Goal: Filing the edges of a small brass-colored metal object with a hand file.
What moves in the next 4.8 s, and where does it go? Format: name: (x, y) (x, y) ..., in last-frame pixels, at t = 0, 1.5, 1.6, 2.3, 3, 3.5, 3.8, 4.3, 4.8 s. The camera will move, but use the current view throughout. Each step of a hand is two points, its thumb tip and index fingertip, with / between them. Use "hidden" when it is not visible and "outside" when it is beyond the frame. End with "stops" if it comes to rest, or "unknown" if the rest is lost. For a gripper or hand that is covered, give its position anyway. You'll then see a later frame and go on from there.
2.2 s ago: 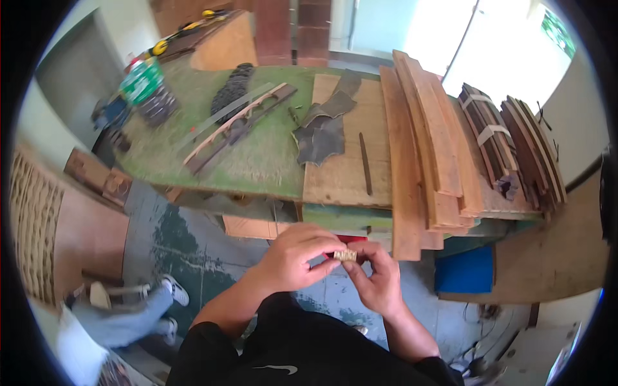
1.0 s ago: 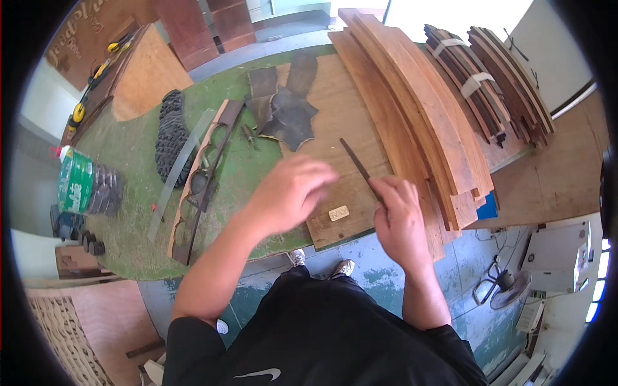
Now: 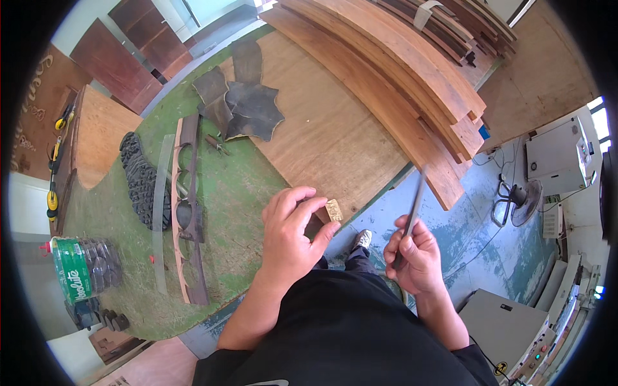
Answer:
dark metal hand file: (410, 222) (349, 209) (347, 206) (343, 209) (345, 202) (352, 214) (355, 218) (354, 215) (346, 208)
right hand: (398, 233)/(396, 224) (363, 236)/(347, 204) (364, 237)/(350, 205) (363, 251)/(352, 215) (366, 240)/(352, 205) (367, 254)/(356, 217) (368, 254)/(358, 220) (369, 253)/(358, 217) (365, 249)/(353, 213)

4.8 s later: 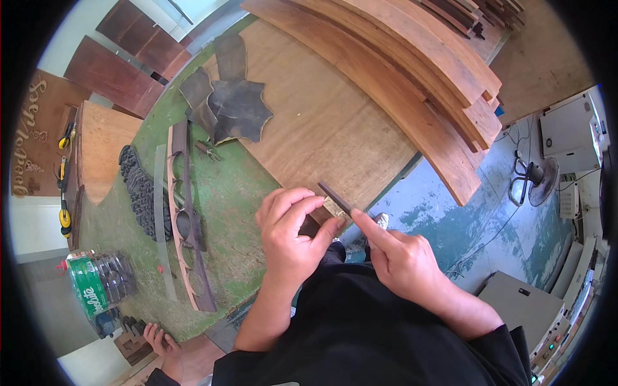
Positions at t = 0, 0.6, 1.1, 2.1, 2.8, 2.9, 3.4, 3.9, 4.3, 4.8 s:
dark metal hand file: (349, 210) (382, 225) (359, 223) (362, 225) (349, 209) (360, 215) (356, 215) (358, 218) (352, 213) (354, 214)
right hand: (375, 248)/(360, 212) (395, 259)/(391, 229) (378, 253)/(370, 223) (381, 257)/(371, 224) (373, 247)/(362, 213) (379, 246)/(370, 214) (377, 243)/(366, 212) (379, 249)/(368, 216) (379, 245)/(365, 213) (377, 243)/(362, 211)

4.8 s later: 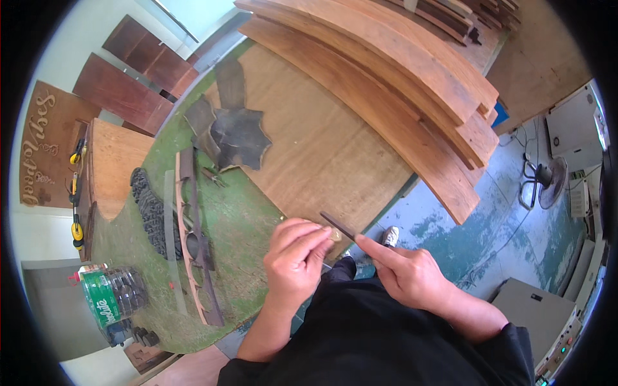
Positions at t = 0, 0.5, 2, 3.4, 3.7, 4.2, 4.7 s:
small engraved brass block: (334, 234) (333, 233) (330, 219) (324, 218) (328, 221) (331, 227) (335, 227)
dark metal hand file: (351, 236) (358, 241) (361, 236) (345, 228) (358, 242) (369, 239) (359, 242)
left hand: (329, 239)/(325, 230) (329, 238)/(324, 230) (328, 225)/(321, 203) (325, 227)/(304, 194) (326, 227)/(316, 205) (325, 238)/(323, 224) (330, 236)/(329, 226)
right hand: (376, 263)/(358, 234) (379, 269)/(362, 239) (382, 267)/(370, 238) (369, 260)/(356, 228) (377, 273)/(367, 244) (384, 270)/(381, 242) (376, 277)/(371, 246)

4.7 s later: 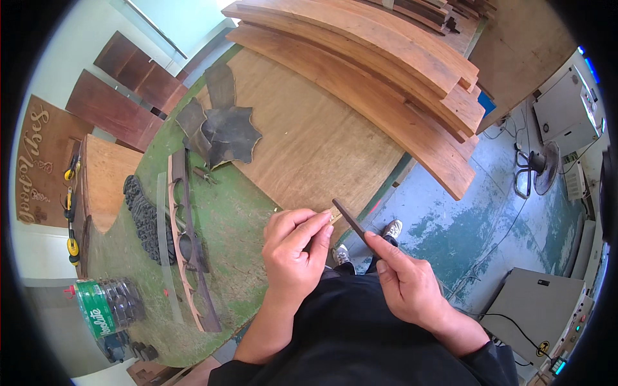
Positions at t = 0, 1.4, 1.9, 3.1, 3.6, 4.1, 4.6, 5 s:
dark metal hand file: (358, 230) (379, 245) (354, 225) (354, 226) (349, 219) (357, 221) stops
left hand: (329, 226)/(326, 215) (337, 233)/(325, 220) (338, 237)/(330, 227) (336, 234)/(325, 226) (334, 235)/(324, 224) (328, 231)/(320, 224) (326, 233)/(326, 225) (327, 231)/(326, 222)
right hand: (380, 265)/(371, 232) (397, 277)/(390, 248) (378, 264)/(366, 228) (375, 262)/(359, 224) (376, 256)/(361, 219) (379, 257)/(370, 224) (380, 267)/(370, 232) (377, 264)/(368, 232)

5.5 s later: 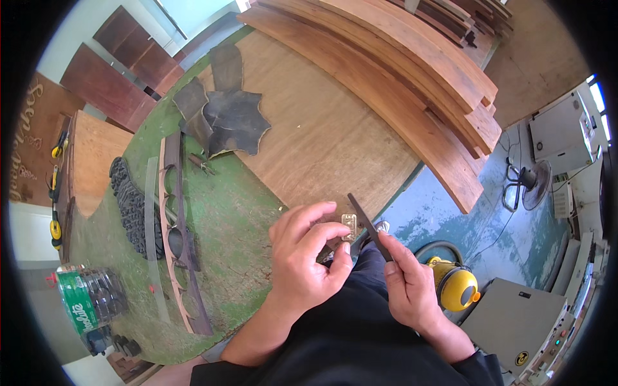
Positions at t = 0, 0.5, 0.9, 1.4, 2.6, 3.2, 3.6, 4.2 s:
small engraved brass block: (349, 227) (351, 226) (346, 228) (343, 224) (347, 228) (342, 225) stops
dark metal hand file: (370, 228) (372, 231) (363, 234) (359, 231) (364, 238) (361, 239) (348, 226) (349, 223)
right hand: (386, 268)/(379, 236) (389, 270)/(383, 238) (381, 270)/(373, 233) (380, 265)/(372, 233) (376, 273)/(367, 235) (377, 274)/(371, 236) (374, 271)/(367, 232) (376, 265)/(366, 226)

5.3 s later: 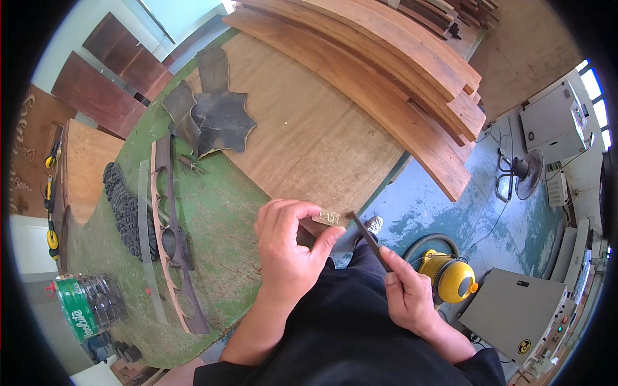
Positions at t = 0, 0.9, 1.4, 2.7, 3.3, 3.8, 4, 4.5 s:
dark metal hand file: (371, 242) (346, 229) (356, 246) (361, 246) (363, 242) (360, 245) (360, 245) (347, 232)
right hand: (387, 276)/(382, 246) (371, 265)/(362, 234) (380, 282)/(371, 250) (390, 277)/(377, 249) (390, 276)/(378, 248) (390, 277)/(377, 249) (386, 277)/(373, 247) (371, 268)/(361, 235)

